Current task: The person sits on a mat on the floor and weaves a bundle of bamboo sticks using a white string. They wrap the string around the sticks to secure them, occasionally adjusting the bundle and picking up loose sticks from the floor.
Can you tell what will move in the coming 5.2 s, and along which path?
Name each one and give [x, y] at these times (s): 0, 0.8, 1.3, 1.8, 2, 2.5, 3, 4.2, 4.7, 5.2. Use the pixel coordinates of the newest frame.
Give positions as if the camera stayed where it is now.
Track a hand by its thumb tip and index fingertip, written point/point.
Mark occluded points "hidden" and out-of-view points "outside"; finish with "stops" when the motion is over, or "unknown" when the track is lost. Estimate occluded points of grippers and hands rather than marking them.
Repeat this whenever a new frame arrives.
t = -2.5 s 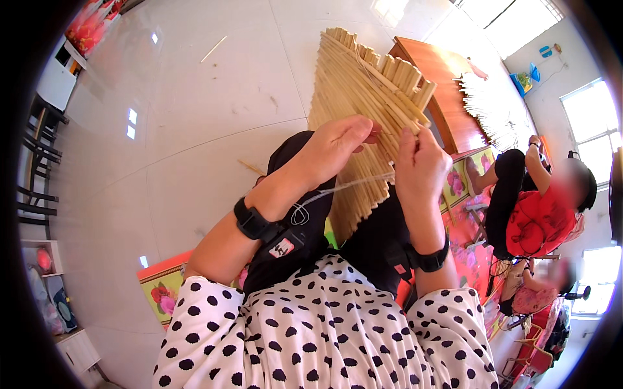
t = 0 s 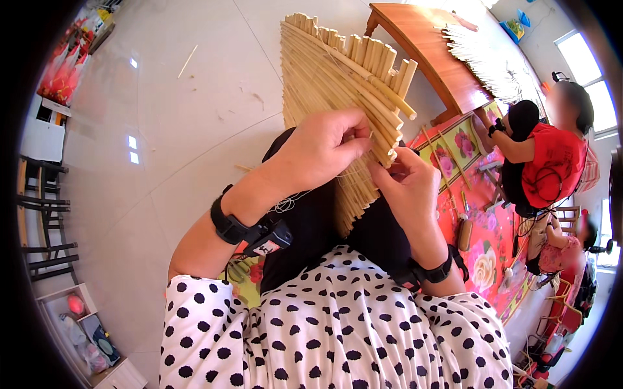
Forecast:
woven bamboo stick panel: [333, 97] [342, 112] [342, 112] [342, 112] [342, 112] [342, 112] [342, 112] [342, 112] [335, 103] [343, 103]
white string: [287, 203] [235, 121] [242, 128] [300, 148] [322, 140] [375, 153] [422, 186] [299, 180] [366, 142] [261, 129]
left hand: [364, 142]/[358, 142] [71, 140]/[72, 144] [72, 146]/[73, 150] [280, 198]/[283, 184] [317, 149]/[316, 129] [331, 140]/[327, 141] [305, 128]/[301, 130] [143, 226]/[133, 217] [361, 156]/[359, 150] [138, 118]/[152, 138]
right hand: [372, 165]/[380, 152] [367, 173]/[369, 151] [384, 144]/[374, 148] [369, 180]/[373, 178] [371, 182]/[374, 182] [389, 173]/[385, 174] [484, 316]/[464, 308] [465, 115]/[501, 91] [381, 152]/[404, 128] [396, 145]/[409, 137]

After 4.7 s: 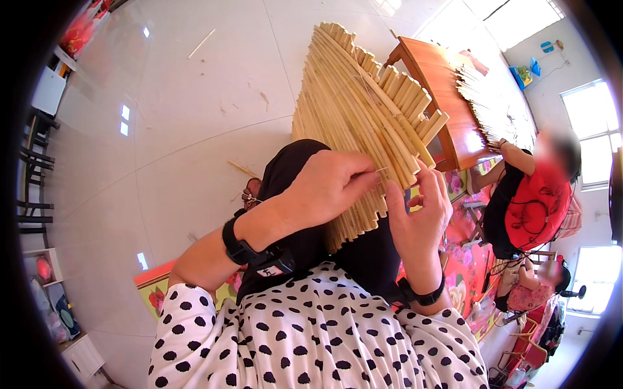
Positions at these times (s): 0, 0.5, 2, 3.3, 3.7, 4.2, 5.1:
woven bamboo stick panel: [355, 126] [362, 129] [356, 119] [344, 120] [340, 118] [338, 110] [344, 119]
white string: [378, 171] [289, 140] hidden hidden hidden hidden hidden
left hand: [371, 184]/[369, 178] [157, 94]/[168, 122] [380, 138]/[376, 165] [406, 121]/[400, 144] [391, 98]/[388, 121] [386, 100]/[377, 123] [390, 157]/[378, 160]
right hand: [390, 184]/[415, 165] [404, 179]/[418, 174] [391, 178]/[398, 164] [420, 159]/[417, 155] [395, 180]/[410, 162] [392, 172]/[407, 157] [417, 167]/[422, 160]

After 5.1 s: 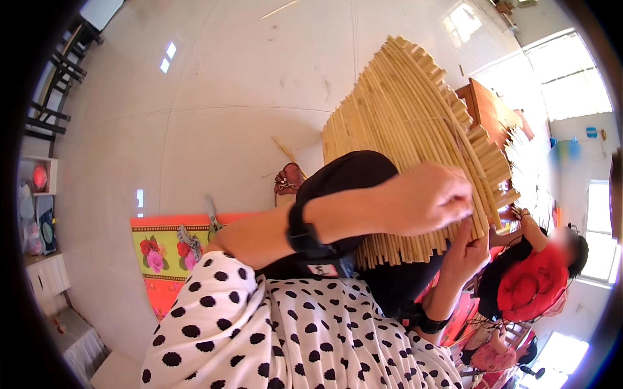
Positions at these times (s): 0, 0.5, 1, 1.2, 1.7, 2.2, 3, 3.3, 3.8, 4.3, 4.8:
woven bamboo stick panel: [414, 146] [438, 166] stops
white string: hidden [426, 242] [328, 185] [344, 160] [365, 220] [422, 199] [377, 241] [454, 201] [436, 208] [371, 207] [380, 208]
left hand: [464, 211]/[451, 207] [395, 219]/[398, 215] [221, 71]/[221, 81] [219, 43]/[226, 60] [428, 181]/[422, 137] [235, 43]/[229, 51] outside/[380, 19] unknown
right hand: [467, 219]/[472, 214] [436, 242]/[448, 235] [428, 280]/[439, 273] [438, 285]/[470, 271] [366, 269]/[375, 205] [521, 325]/[506, 331] [453, 219]/[455, 186] [410, 204]/[392, 185] [405, 255]/[402, 243] [409, 277]/[417, 238] [475, 253]/[488, 234]

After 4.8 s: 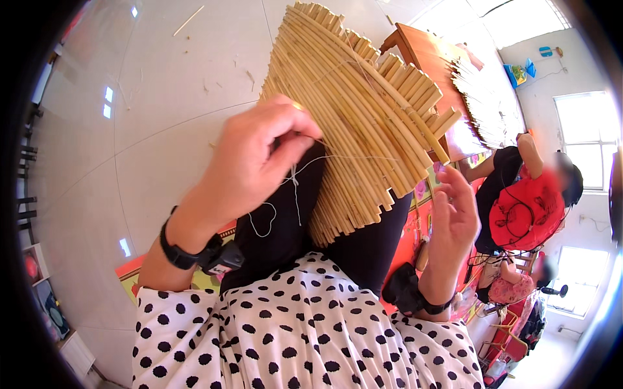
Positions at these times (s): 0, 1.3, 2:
woven bamboo stick panel: [350, 122] [357, 107] [349, 110]
white string: [292, 180] [263, 171] [372, 145]
left hand: [310, 145]/[313, 141] [389, 171]/[382, 173] [335, 144]/[346, 135]
right hand: [435, 195]/[445, 170] [399, 176]/[408, 162] [403, 179]/[410, 172]

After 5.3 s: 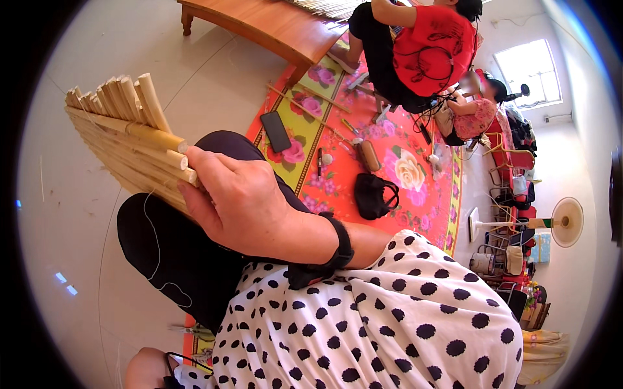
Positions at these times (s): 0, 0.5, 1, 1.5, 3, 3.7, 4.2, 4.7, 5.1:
woven bamboo stick panel: [136, 146] [139, 155] [141, 168] [139, 150] stops
white string: hidden hidden [122, 275] [105, 247] [107, 247] [105, 280] [104, 271] stops
right hand: [187, 187]/[190, 157] [188, 185]/[189, 152] [201, 181]/[203, 156] [223, 167]/[232, 150] [223, 165]/[225, 152] [220, 169]/[224, 151] [220, 168]/[221, 147] [220, 169]/[221, 151] [219, 169]/[223, 154]

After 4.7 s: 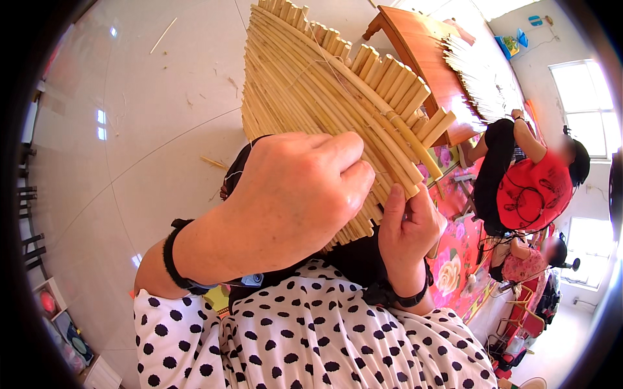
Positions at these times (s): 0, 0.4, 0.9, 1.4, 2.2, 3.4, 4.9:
woven bamboo stick panel: [331, 112] [331, 111] [329, 111] [315, 123] [307, 129] [309, 127] [316, 121]
white string: [236, 171] [235, 171] [371, 175] [293, 174] hidden hidden hidden
left hand: [337, 181]/[349, 174] [339, 180]/[349, 174] [328, 184]/[336, 180] [277, 201]/[280, 199] [226, 236]/[234, 224] [266, 217]/[277, 210] [277, 204]/[287, 200]
right hand: [390, 186]/[401, 175] [389, 186]/[399, 178] [375, 189]/[391, 178] [330, 216]/[352, 180] [326, 250]/[338, 205] [329, 247]/[346, 195] [333, 245]/[350, 188]

